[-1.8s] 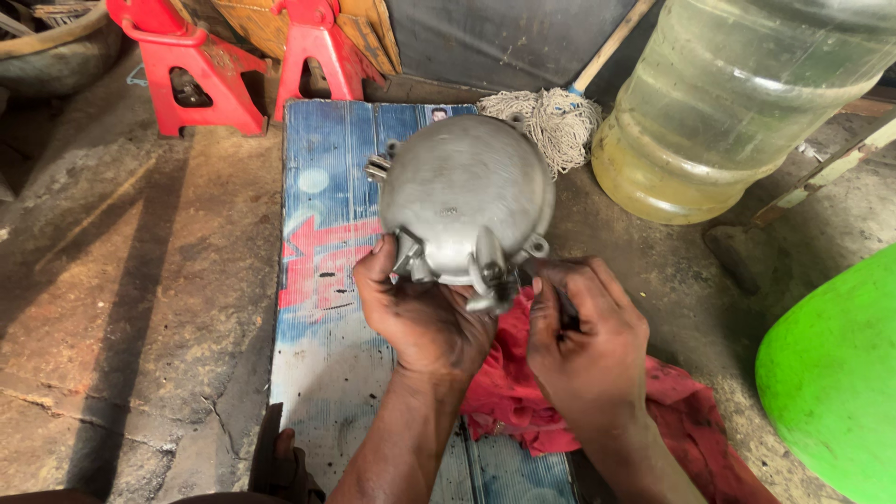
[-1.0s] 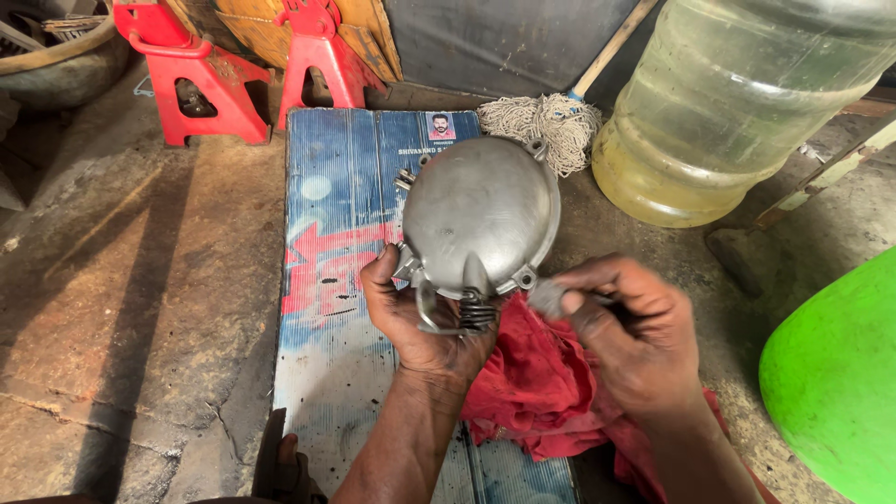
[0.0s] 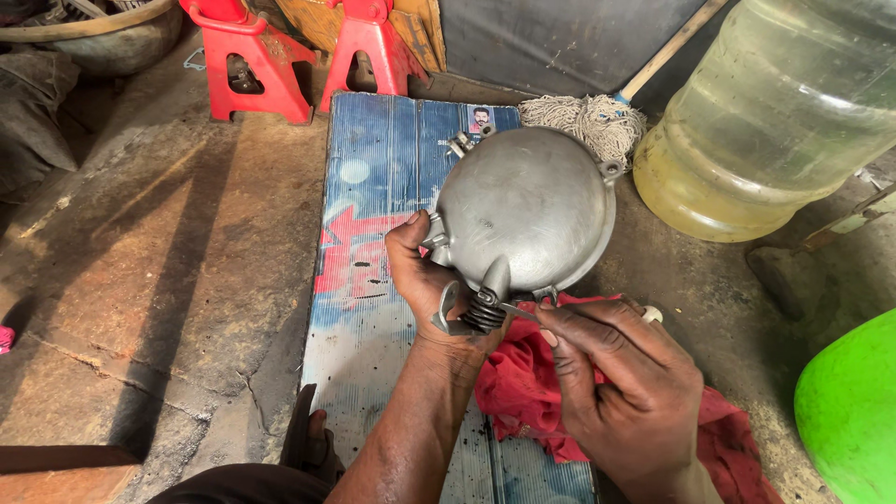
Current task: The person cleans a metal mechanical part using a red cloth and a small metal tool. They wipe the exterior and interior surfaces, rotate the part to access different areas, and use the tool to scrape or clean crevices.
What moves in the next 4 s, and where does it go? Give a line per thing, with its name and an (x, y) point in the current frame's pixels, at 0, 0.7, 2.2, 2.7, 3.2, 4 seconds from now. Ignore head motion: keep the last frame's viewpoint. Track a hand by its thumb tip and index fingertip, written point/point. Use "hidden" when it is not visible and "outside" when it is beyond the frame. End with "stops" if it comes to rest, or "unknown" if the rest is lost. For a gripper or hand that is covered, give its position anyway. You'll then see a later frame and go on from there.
round silver metal cover with spring lever: (524, 213) (525, 213) (549, 228) (554, 232) (547, 232) (534, 253)
small flat metal scraper blade: (526, 314) (581, 296) (545, 314) (553, 302) (536, 315) (523, 311)
left hand: (415, 220)/(471, 196) (413, 212)/(464, 191) (441, 221)/(499, 208) (445, 217)/(500, 207) (444, 220)/(508, 217) (451, 232)/(510, 226)
right hand: (545, 332)/(547, 310) (594, 320)/(590, 297) (547, 329)/(560, 294) (563, 321)/(569, 298) (566, 326)/(549, 295) (549, 307)/(534, 292)

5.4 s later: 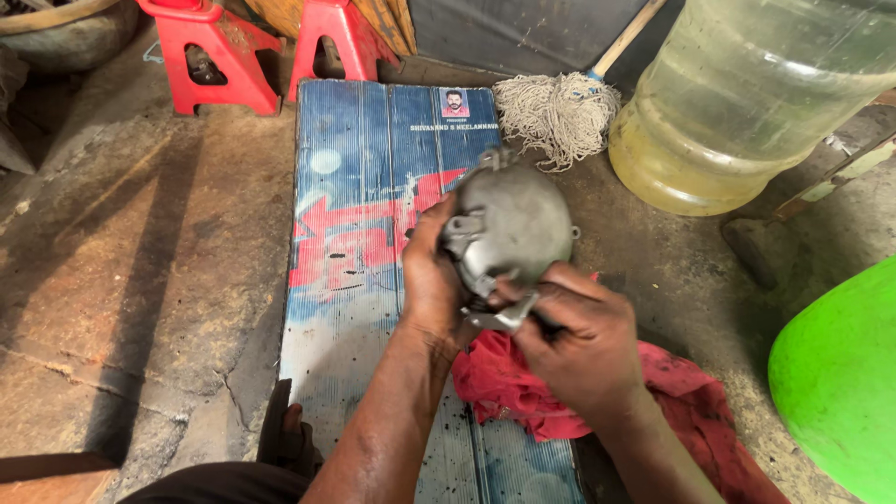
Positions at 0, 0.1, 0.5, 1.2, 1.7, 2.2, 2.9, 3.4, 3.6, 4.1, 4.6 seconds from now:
round silver metal cover with spring lever: (511, 228) (513, 224) (485, 206) (456, 194) (463, 200) (465, 182) (488, 189) (452, 186) (453, 186) (466, 182) (455, 182)
small flat metal scraper blade: (504, 290) (499, 285) (539, 290) (537, 281) (543, 287) (555, 285) (543, 298) (550, 287) (550, 288) (536, 303) (537, 298)
left hand: (439, 189)/(493, 191) (464, 193)/(515, 199) (473, 220)/(461, 172) (422, 207)/(421, 161) (433, 208)/(429, 172) (464, 211)/(449, 158) (498, 220)/(472, 177) (432, 215)/(418, 153) (426, 213)/(412, 146) (477, 218)/(452, 171) (473, 210)/(445, 167)
right hand: (510, 313)/(499, 286) (505, 304)/(504, 277) (556, 313)/(537, 289) (549, 294)/(548, 284) (548, 299)/(546, 290) (561, 296)/(553, 290) (564, 310)/(550, 300) (573, 289)/(558, 293) (572, 291)/(560, 287) (559, 307)/(541, 298) (568, 304)/(539, 288)

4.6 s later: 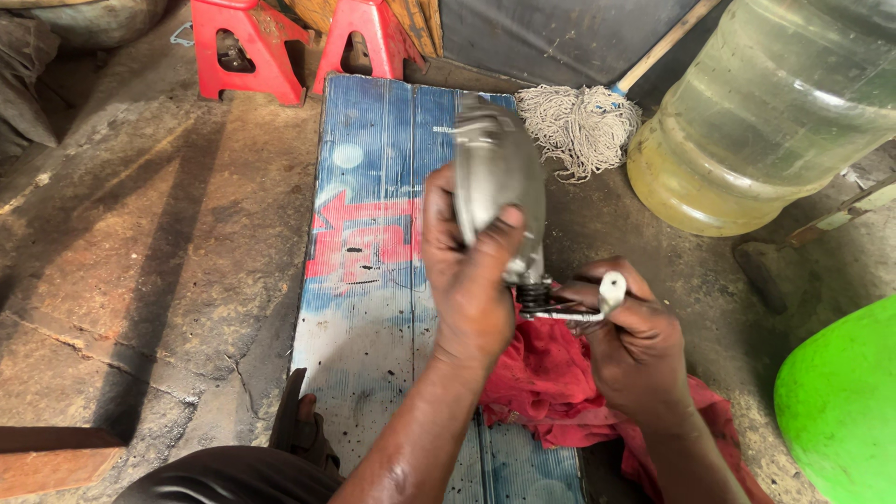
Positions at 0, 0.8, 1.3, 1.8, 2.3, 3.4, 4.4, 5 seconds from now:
round silver metal cover with spring lever: (498, 185) (549, 222) (500, 387) (506, 354) (507, 358) (489, 346) (478, 339) (487, 342)
small flat metal scraper blade: (560, 305) (704, 219) (538, 277) (558, 307) (547, 300) (540, 296) (540, 305) (549, 307)
left hand: (516, 213)/(489, 169) (487, 214)/(495, 182) (546, 424)/(544, 318) (535, 368)/(529, 312) (533, 376)/(536, 327) (520, 355)/(526, 309) (513, 352)/(517, 319) (517, 347)/(516, 304)
right hand: (591, 313)/(564, 295) (703, 241)/(694, 236) (548, 288)/(542, 295) (575, 327)/(573, 307) (558, 332)/(548, 309) (548, 336)/(541, 310) (552, 327)/(545, 314) (558, 335)/(557, 322)

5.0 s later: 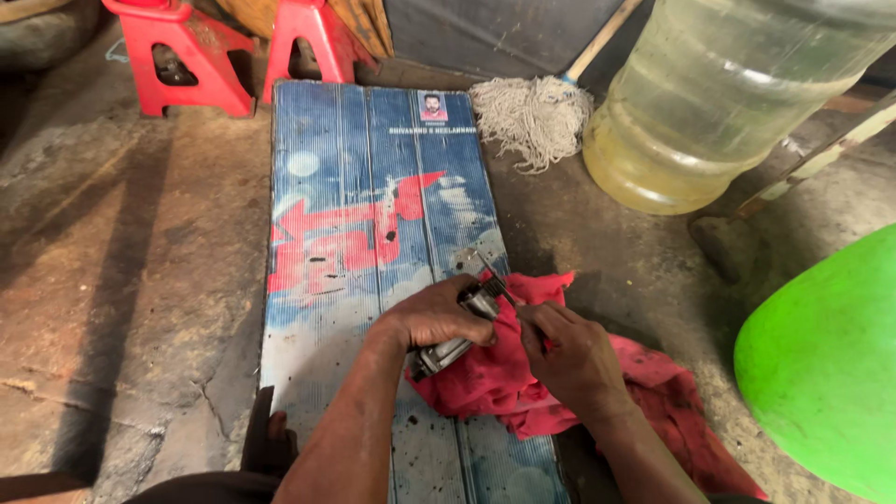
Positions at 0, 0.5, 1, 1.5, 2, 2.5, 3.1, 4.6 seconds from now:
round silver metal cover with spring lever: (454, 339) (488, 364) (473, 364) (437, 328) (463, 320) (483, 333) (485, 337) (489, 363)
small flat metal scraper blade: (510, 298) (508, 298) (506, 297) (505, 296) (532, 266) (541, 256) (552, 245) (542, 263)
left hand: (482, 341)/(480, 298) (502, 397)/(494, 311) (498, 405)/(495, 317) (469, 324)/(468, 276) (454, 293)/(477, 253) (455, 307)/(492, 257) (461, 303)/(484, 264) (497, 295)/(500, 292)
right hand: (521, 325)/(519, 313) (510, 316)/(509, 306) (509, 324)/(510, 322) (509, 315)/(505, 304) (548, 270)/(544, 258) (567, 267)/(559, 249) (592, 264)/(570, 235) (566, 274)/(545, 245)

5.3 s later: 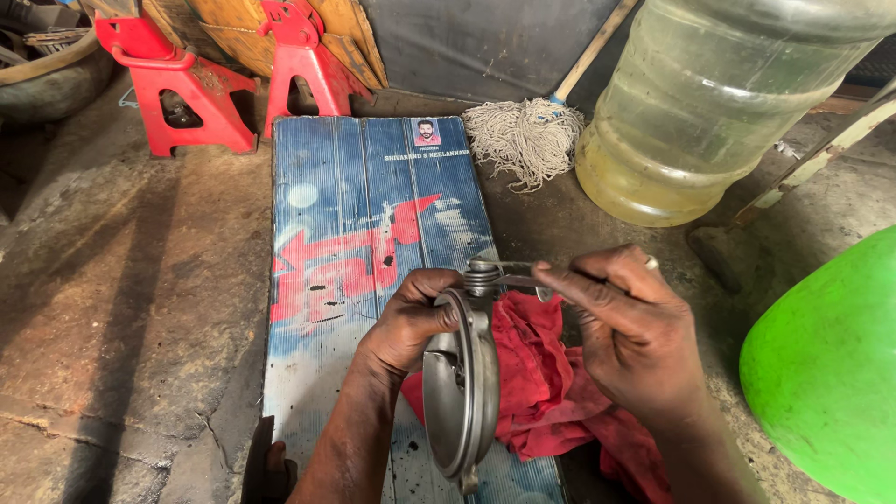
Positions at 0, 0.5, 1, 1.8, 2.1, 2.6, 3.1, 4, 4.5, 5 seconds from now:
round silver metal cover with spring lever: (461, 384) (478, 390) (478, 370) (478, 337) (480, 338) (510, 303) (487, 318) (506, 321) (498, 317) (491, 313)
small flat metal scraper blade: (524, 280) (527, 305) (526, 296) (525, 283) (528, 284) (542, 268) (534, 287) (582, 267) hidden hidden
left hand: (466, 316)/(470, 309) (497, 338)/(501, 326) (529, 327)/(560, 262) (485, 298)/(437, 193) (491, 301)/(442, 193) (497, 302)/(525, 225) (493, 294)/(461, 199) (508, 304)/(480, 201) (525, 307)/(551, 227) (546, 329)/(587, 262)
right hand: (587, 309)/(545, 270) (556, 346)/(512, 310) (545, 326)/(550, 315) (559, 314)/(535, 280) (567, 315)/(539, 283) (547, 315)/(530, 284) (558, 315)/(538, 289) (603, 277)/(599, 262) (563, 299)/(568, 307) (571, 304)/(582, 306)

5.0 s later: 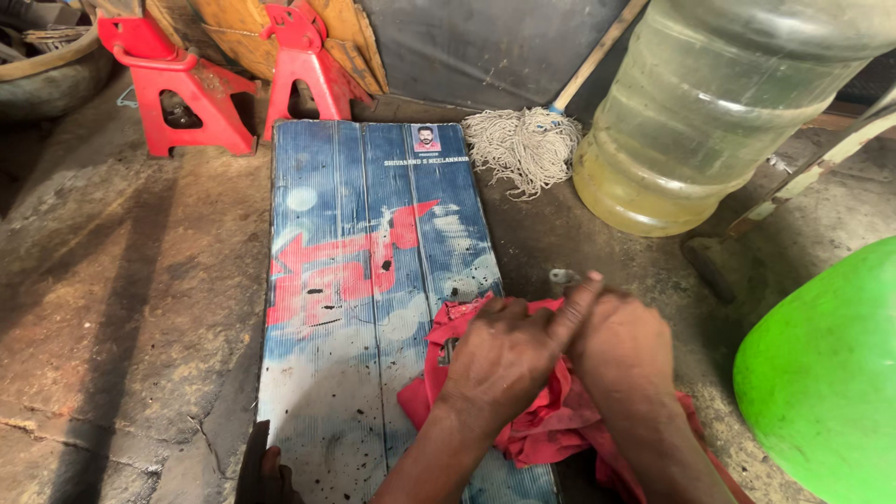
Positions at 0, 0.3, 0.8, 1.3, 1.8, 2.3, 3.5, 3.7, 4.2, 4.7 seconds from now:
round silver metal cover with spring lever: (490, 319) (486, 316) (495, 386) (499, 386) (513, 396) (408, 295) (441, 298) (483, 293) (457, 311) (467, 304)
small flat metal scraper blade: hidden hidden (589, 261) (573, 275) (571, 301) (569, 315) (559, 348) (566, 345) (590, 336) (545, 327)
red cloth: (543, 406) (543, 406) (543, 406) (543, 406) (543, 406) (543, 406) (510, 397) (488, 393) (515, 360) (515, 360)
left hand: (545, 334)/(587, 269) (486, 285)/(474, 252) (504, 311)/(510, 298) (499, 312)/(500, 302) (515, 323)/(498, 319) (406, 241)/(416, 239) (426, 247)/(426, 249) (450, 257)/(440, 229) (440, 299)/(465, 222) (476, 332)/(489, 225)
right hand: (569, 310)/(580, 313) (585, 332)/(580, 314) (614, 284)/(625, 279) (613, 285)/(615, 277) (572, 320)/(564, 296) (566, 327)/(581, 307) (520, 345)/(509, 338) (490, 339)/(498, 312) (547, 303)/(536, 290) (531, 313)/(527, 282)

